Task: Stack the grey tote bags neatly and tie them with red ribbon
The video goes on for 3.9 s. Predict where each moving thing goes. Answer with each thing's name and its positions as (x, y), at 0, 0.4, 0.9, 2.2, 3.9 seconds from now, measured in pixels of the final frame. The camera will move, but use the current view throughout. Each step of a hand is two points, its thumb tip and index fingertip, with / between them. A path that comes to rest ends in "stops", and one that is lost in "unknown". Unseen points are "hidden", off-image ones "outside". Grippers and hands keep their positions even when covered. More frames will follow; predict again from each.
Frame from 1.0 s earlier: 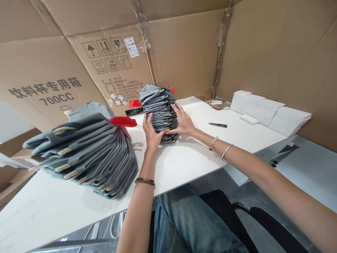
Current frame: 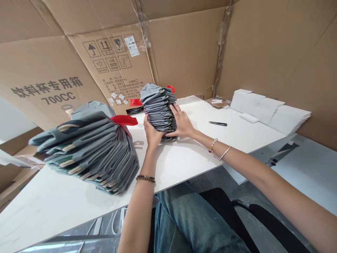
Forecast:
left hand: (168, 130)/(147, 113) (169, 139)/(148, 115) (167, 134)/(149, 113) (166, 115)/(159, 106) unknown
right hand: (165, 136)/(170, 106) (165, 133)/(168, 104) (166, 139)/(172, 108) (159, 103)/(157, 98) (156, 96)/(148, 94)

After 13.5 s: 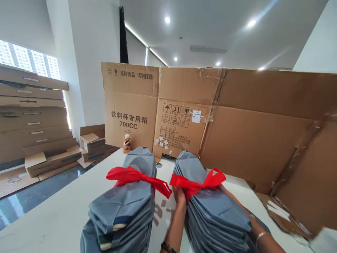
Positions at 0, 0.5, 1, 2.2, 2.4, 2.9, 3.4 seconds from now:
bundle of grey bags tied with red ribbon: (205, 200) (206, 203) (207, 207) stops

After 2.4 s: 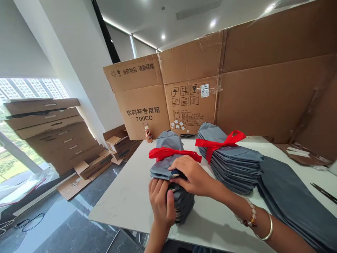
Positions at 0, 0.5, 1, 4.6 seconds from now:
grey bag with black strap: (295, 197) (295, 197) (295, 197) (283, 151)
left hand: (169, 189)/(174, 183) (167, 195)/(158, 177) (172, 197)/(167, 186) (287, 202)/(278, 190)
right hand: (170, 178)/(169, 172) (177, 187)/(173, 181) (178, 190)/(172, 189) (305, 167)/(304, 165)

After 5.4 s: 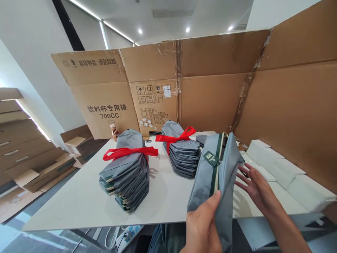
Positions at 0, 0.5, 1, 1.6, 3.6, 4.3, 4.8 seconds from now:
bundle of grey bags tied with red ribbon: (127, 170) (127, 170) (127, 170) (124, 151) (125, 146) (127, 152) (126, 152)
grey bag with green zipper: (215, 184) (183, 177) (140, 178) (116, 192) (120, 199) (133, 202) (125, 202)
left hand: (214, 213)/(219, 198) (150, 212)/(151, 208) (102, 152)/(103, 149) (120, 165)/(125, 156) (140, 154)/(136, 157) (125, 161)/(121, 162) (113, 170)/(120, 161)
right hand: (248, 170)/(242, 165) (207, 160)/(200, 151) (128, 151)/(131, 142) (105, 189)/(114, 168) (98, 182)/(114, 163) (107, 177)/(121, 163) (104, 179)/(118, 164)

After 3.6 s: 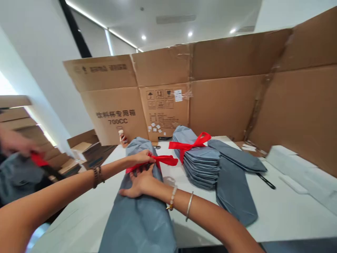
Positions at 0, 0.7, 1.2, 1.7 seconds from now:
grey bag with green zipper: (140, 214) (154, 218) (145, 218) (137, 223)
left hand: (157, 162)/(152, 165) (140, 169)/(136, 170) (129, 180)/(135, 169) (140, 169)/(139, 171)
right hand: (116, 195)/(130, 172) (125, 188)/(136, 172) (122, 191)/(133, 173) (125, 182)/(132, 173)

